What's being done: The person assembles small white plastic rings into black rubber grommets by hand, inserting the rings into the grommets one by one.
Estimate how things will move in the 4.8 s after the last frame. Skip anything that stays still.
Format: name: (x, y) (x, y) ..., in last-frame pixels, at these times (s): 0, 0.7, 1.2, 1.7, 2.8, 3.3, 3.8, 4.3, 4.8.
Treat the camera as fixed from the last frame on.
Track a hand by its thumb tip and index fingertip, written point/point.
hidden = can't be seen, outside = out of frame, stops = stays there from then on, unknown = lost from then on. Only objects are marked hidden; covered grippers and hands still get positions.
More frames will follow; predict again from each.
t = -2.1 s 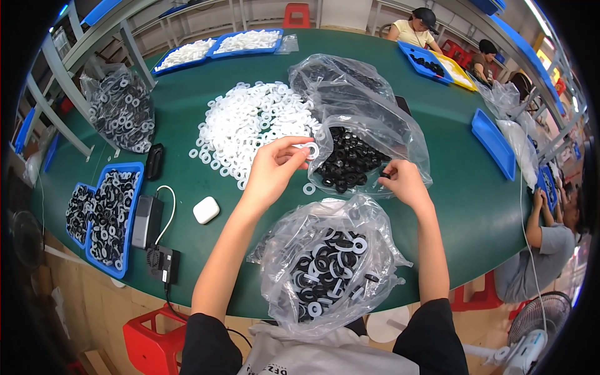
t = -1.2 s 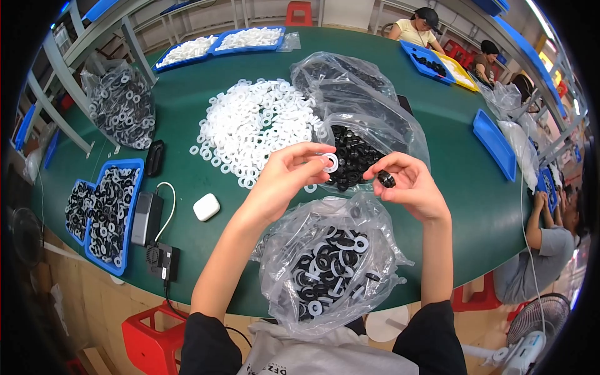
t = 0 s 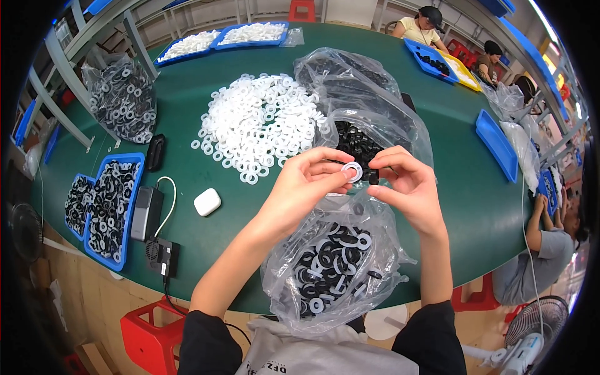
white plastic ring: (352, 172) (359, 173) (360, 183) hidden hidden hidden hidden hidden hidden
black rubber grommet: (371, 175) (366, 177) (365, 186) hidden hidden hidden hidden hidden hidden
white plastic ring: hidden hidden hidden hidden (339, 169) (356, 178) (361, 173) (361, 178) (361, 182)
black rubber grommet: hidden hidden hidden (391, 169) (376, 174) (365, 184) (368, 183) stops
left hand: (349, 173)/(350, 161) (360, 184)/(362, 164) (362, 188)/(363, 171) (329, 192)/(332, 184) (336, 165)/(342, 149) (348, 175)/(348, 172) (351, 169)/(361, 171) (350, 170)/(362, 177) (352, 176)/(358, 187)
right hand: (370, 196)/(374, 165) (365, 189)/(371, 159) (363, 197)/(376, 157) (391, 176)/(393, 169) (381, 189)/(373, 158) (359, 199)/(364, 170) (363, 195)/(372, 171) stops

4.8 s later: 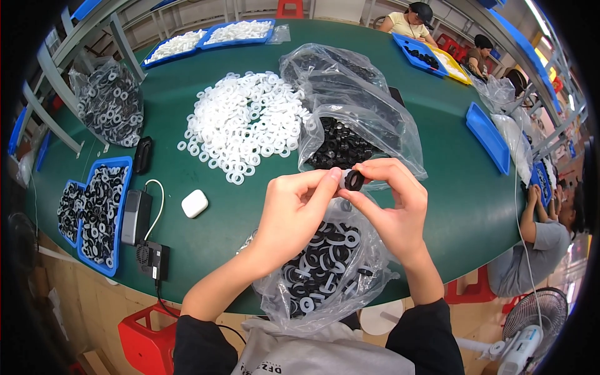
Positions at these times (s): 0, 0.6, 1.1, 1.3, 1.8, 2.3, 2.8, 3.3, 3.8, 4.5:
white plastic ring: hidden hidden hidden hidden hidden (271, 160) (308, 154) (343, 168) (350, 177) (345, 193)
black rubber grommet: hidden hidden (387, 162) (390, 163) (374, 164) (366, 171) (366, 170) (353, 174) (355, 182) (348, 197)
left hand: (335, 173)/(343, 184) (352, 190)/(353, 177) (318, 250)/(343, 219) (293, 210)/(312, 186) (265, 160)/(265, 141) (270, 163)/(265, 156) (304, 151)/(308, 143) (337, 171)/(342, 157) (353, 190)/(351, 168) (350, 202)/(348, 187)
right hand: (346, 194)/(360, 168) (351, 198)/(365, 177) (391, 172)/(388, 169) (388, 166)/(387, 160) (374, 169)/(379, 166) (367, 186)/(362, 162) (359, 186)/(365, 163) (340, 186)/(357, 166) (342, 185)/(364, 181) (366, 194)/(372, 168)

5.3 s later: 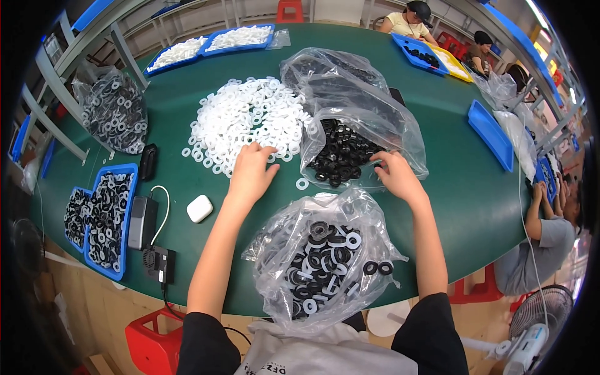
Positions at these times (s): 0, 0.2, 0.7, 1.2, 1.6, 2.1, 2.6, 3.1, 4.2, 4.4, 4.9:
white plastic ring: hidden hidden (289, 152) (333, 169) (340, 172) (338, 183) hidden hidden hidden hidden hidden
black rubber grommet: hidden hidden (371, 170) (363, 164) (351, 176) (344, 183) (346, 191) hidden hidden hidden hidden
left hand: (274, 167)/(274, 156) (283, 173)/(286, 157) (293, 162)/(287, 155) (328, 167)/(334, 158) (326, 167)/(340, 160) (328, 178)/(342, 168) (324, 186)/(332, 168) (300, 238)/(283, 215) (255, 198)/(257, 191) (253, 171)/(256, 169) (270, 208)/(292, 193)
right hand: (380, 169)/(378, 158) (373, 175)/(365, 167) (365, 180)/(366, 166) (354, 179)/(357, 150) (348, 187)/(353, 161) (342, 196)/(342, 173) (348, 205)/(344, 181) (369, 238)/(375, 217) (423, 196)/(427, 184) (427, 188)/(437, 170) (378, 242)/(379, 234)

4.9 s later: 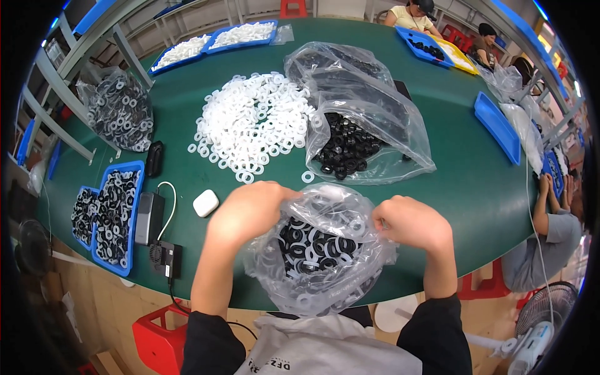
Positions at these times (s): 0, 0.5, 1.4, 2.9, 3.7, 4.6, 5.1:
white plastic ring: hidden hidden (282, 134) (319, 143) (329, 150) (332, 156) (324, 156)
left hand: (274, 202)/(296, 186) (279, 178)/(283, 148) (284, 137)/(285, 125) (320, 147)/(324, 132) (335, 167)/(333, 132) (338, 171)/(334, 141) (330, 168)/(328, 141)
right hand: (383, 234)/(384, 227) (386, 184)/(386, 177) (365, 168)/(364, 156) (317, 169)/(338, 144) (329, 166)/(345, 140) (325, 166)/(345, 143) (322, 169)/(338, 150)

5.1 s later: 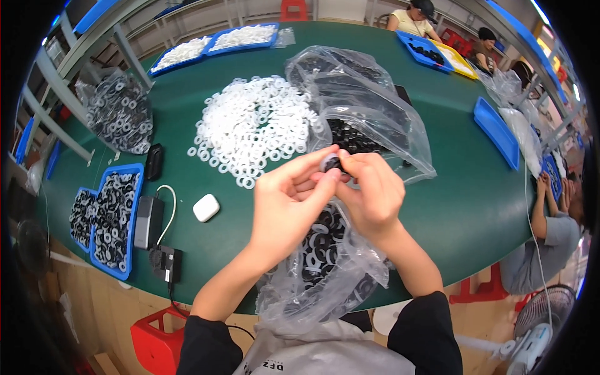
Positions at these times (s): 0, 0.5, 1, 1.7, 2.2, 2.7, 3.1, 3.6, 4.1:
white plastic ring: (328, 162) (307, 156) (314, 159) (304, 161) hidden hidden hidden hidden hidden
black rubber grommet: (333, 166) (306, 161) (314, 166) (302, 167) (307, 262) hidden hidden hidden hidden
clear bag of assembled grommets: (321, 265) (321, 265) (321, 265) (321, 265) (321, 265) (328, 251) (326, 252) (319, 252) (316, 284)
left hand: (334, 175)/(333, 147) (299, 162)/(307, 146) (304, 161)/(314, 147) (303, 170)/(304, 151) (300, 269)/(310, 250) (286, 255)/(302, 214) (285, 260)/(307, 205) (273, 251)/(306, 201) (267, 302)/(291, 264)
right hand: (325, 175)/(343, 156) (312, 179)/(328, 153) (320, 170)/(320, 136) (328, 179)/(315, 154) (339, 228)/(331, 204) (329, 298)/(331, 291) (365, 281)/(382, 236) (370, 285)/(384, 240) (376, 290)/(384, 253)

